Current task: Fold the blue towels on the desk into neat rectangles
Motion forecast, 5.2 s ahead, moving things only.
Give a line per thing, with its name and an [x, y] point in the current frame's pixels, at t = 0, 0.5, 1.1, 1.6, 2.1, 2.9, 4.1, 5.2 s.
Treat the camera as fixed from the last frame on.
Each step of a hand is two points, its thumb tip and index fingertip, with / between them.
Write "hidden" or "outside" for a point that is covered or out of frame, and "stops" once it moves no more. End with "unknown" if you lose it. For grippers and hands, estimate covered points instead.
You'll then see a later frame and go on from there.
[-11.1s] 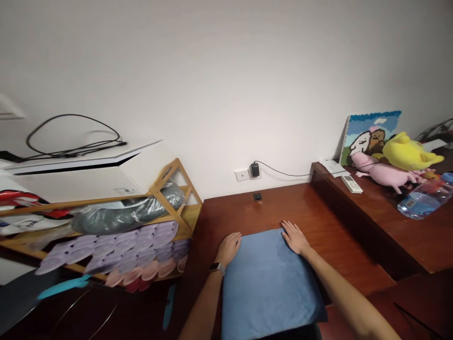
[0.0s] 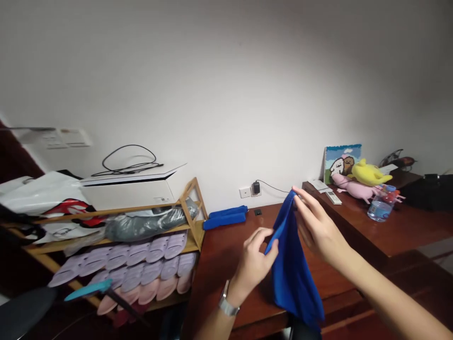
blue towel with white tag: [293, 269] [274, 276] [282, 327] [301, 267] [303, 278] [274, 288] [273, 280] [273, 280]
left hand: [276, 241]/[277, 232] [225, 199]/[226, 197] [278, 234]/[270, 217] [238, 275]/[242, 272] [195, 271]/[198, 268] [198, 248]/[198, 249] [218, 266]/[218, 255] [220, 264]/[215, 253]
right hand: [297, 218]/[292, 195] [332, 200]/[324, 180] [280, 225]/[270, 223] [333, 191]/[325, 186] [393, 208]/[386, 208] [335, 219]/[334, 221] [290, 260]/[290, 251] [307, 241]/[310, 233]

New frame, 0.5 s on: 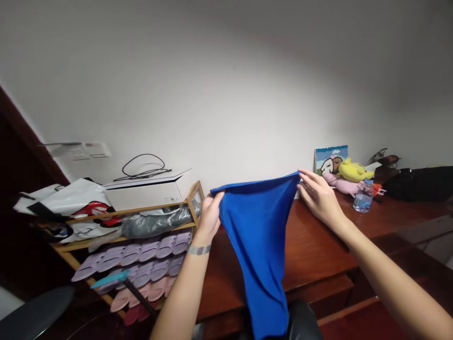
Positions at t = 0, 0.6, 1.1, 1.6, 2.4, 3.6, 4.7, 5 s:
blue towel with white tag: [260, 241] [264, 270] [286, 244] [288, 253] [269, 270] stops
left hand: [224, 190]/[225, 190] [262, 211]/[259, 203] [238, 261]/[241, 259] [202, 256]/[204, 256] [204, 239]/[204, 241] [221, 259]/[221, 250] [223, 259]/[218, 249] [219, 257]/[216, 250]
right hand: [300, 186]/[295, 172] [263, 205]/[256, 204] [299, 179]/[297, 177] [349, 191]/[349, 194] [321, 211]/[322, 213] [286, 251]/[286, 245] [302, 235]/[305, 228] [304, 235]/[306, 229]

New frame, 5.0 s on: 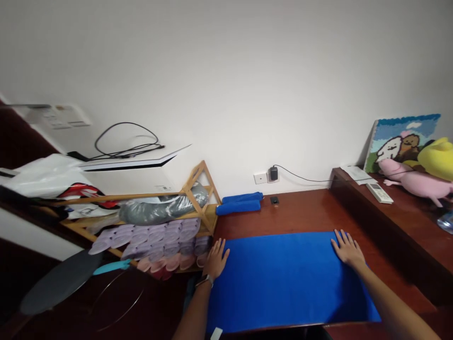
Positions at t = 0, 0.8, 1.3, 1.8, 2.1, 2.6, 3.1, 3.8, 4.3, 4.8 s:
left hand: [228, 250]/[225, 240] [226, 251]/[222, 239] [226, 251]/[222, 239] [229, 259]/[228, 245] [236, 296]/[236, 275] [234, 294]/[235, 274] [227, 276]/[228, 262] [231, 254]/[228, 242] stops
right hand: [334, 240]/[338, 231] [290, 243]/[291, 232] [336, 240]/[339, 230] [307, 246]/[307, 232] [241, 291]/[242, 270] [356, 284]/[353, 267] [369, 289]/[366, 270] [256, 256]/[256, 242] [335, 239]/[337, 228] [333, 237]/[335, 228]

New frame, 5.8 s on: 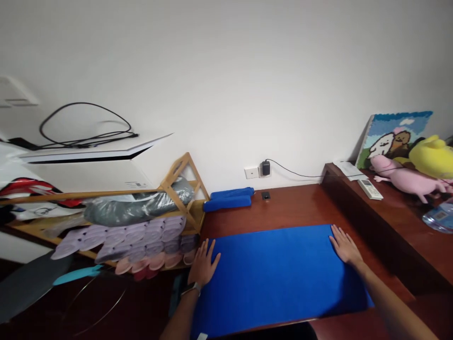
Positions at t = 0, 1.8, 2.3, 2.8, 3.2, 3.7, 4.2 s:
blue towel with white tag: [276, 275] [266, 278] [237, 298] [235, 292] [229, 303] [223, 307] outside
left hand: [218, 253]/[214, 239] [342, 303]/[339, 287] [194, 336]/[197, 320] outside/[196, 331] [175, 339]/[180, 335] [145, 332]/[153, 319] [178, 329]/[180, 312]
right hand: [331, 236]/[332, 226] [310, 212]/[308, 212] [216, 236]/[209, 237] [205, 250]/[200, 252] [209, 245]/[206, 242] [278, 243]/[273, 230] [385, 301]/[357, 275]

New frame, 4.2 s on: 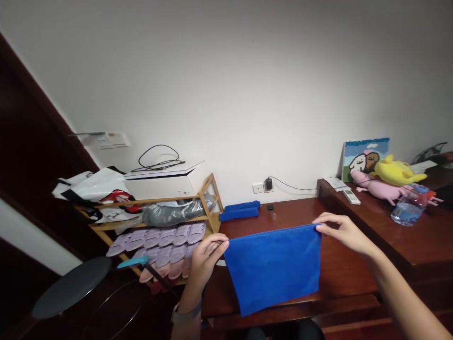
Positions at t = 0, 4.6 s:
left hand: [227, 242]/[225, 242] [263, 280]/[268, 264]

